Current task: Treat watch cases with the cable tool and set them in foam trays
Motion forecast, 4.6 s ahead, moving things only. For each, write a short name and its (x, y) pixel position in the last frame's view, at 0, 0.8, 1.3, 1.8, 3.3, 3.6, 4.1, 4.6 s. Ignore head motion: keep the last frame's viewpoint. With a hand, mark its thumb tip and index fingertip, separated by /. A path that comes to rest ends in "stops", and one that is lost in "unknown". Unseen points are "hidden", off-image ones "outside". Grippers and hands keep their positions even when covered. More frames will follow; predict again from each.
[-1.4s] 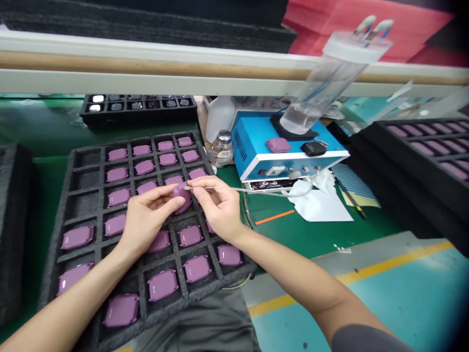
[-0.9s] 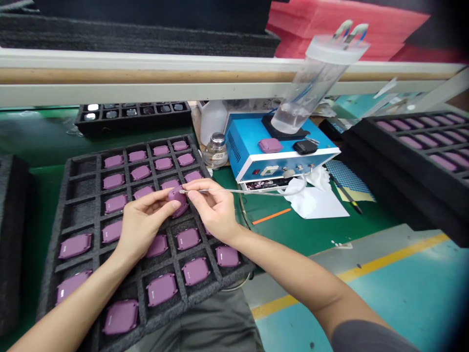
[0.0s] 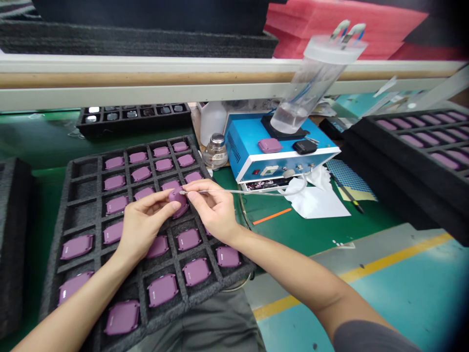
purple watch case: (177, 200) (177, 201) (177, 201) (176, 201) (83, 220) stops
purple watch case: hidden hidden hidden hidden outside outside (182, 198) (180, 201)
cable tool with metal tip: (195, 191) (195, 191) (195, 191) (194, 191) (194, 212) (193, 209) (196, 194) (196, 196)
left hand: (184, 203)/(175, 192) (183, 204)/(175, 192) (184, 203)/(175, 192) (183, 203)/(175, 192) outside outside (180, 202)/(177, 193) (184, 206)/(178, 194)
right hand: (190, 194)/(185, 194) (190, 194)/(185, 194) (189, 193)/(185, 194) (189, 193)/(185, 194) (186, 213)/(189, 210) (192, 206)/(194, 199) (194, 196)/(190, 194) (195, 197)/(191, 194)

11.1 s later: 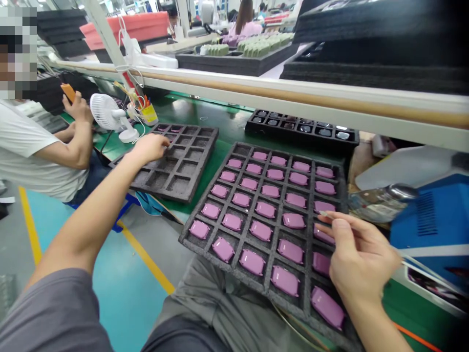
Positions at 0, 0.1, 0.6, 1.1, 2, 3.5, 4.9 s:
purple watch case: hidden (160, 151) (243, 150) (324, 206) stops
cable tool with metal tip: (339, 221) (337, 221) (346, 218) (356, 210) (354, 211) (364, 209) (363, 210)
left hand: (176, 145)/(176, 146) (167, 149)/(166, 150) (238, 152)/(242, 148) (333, 207)/(323, 198) (338, 210)/(330, 201) (340, 206)/(326, 194) (335, 206)/(325, 195)
right hand: (337, 217)/(331, 217) (337, 217)/(330, 217) (346, 215)/(335, 214) (353, 211)/(346, 206) (353, 212)/(344, 207) (363, 206)/(347, 203) (360, 206)/(347, 203)

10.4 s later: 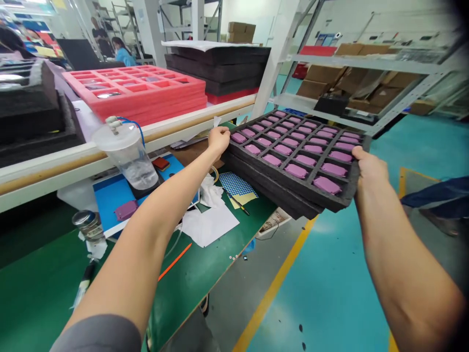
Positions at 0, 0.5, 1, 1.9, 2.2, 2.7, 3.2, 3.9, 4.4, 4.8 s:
left hand: (229, 134)/(233, 133) (116, 339)/(127, 306) unknown

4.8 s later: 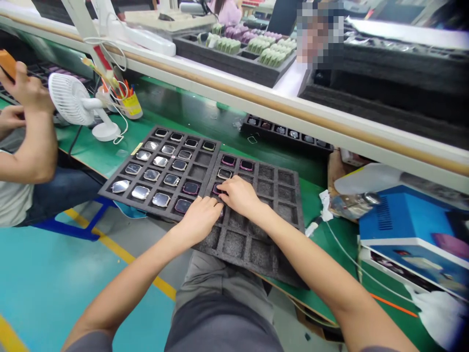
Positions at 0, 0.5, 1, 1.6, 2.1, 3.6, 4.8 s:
purple watch case with glass face: (218, 209) (199, 174) (198, 172) (197, 171) hidden hidden hidden
purple watch case with glass face: (219, 190) (203, 158) (202, 158) (202, 158) hidden hidden hidden
purple watch case with glass face: (229, 160) (229, 160) (229, 160) (229, 160) hidden (348, 238) (382, 249)
cream watch case with glass face: (225, 173) (225, 173) (225, 173) (225, 173) (225, 173) (242, 160) (342, 197)
left hand: (215, 216)/(219, 214) (199, 174)/(204, 172) (195, 171)/(199, 164) (204, 199)/(196, 181) (213, 191)/(206, 174) (244, 168)/(239, 157) (359, 206)/(340, 192)
right hand: (221, 196)/(216, 193) (201, 160)/(199, 156) (246, 169)/(243, 162) (242, 163)/(241, 158) unknown

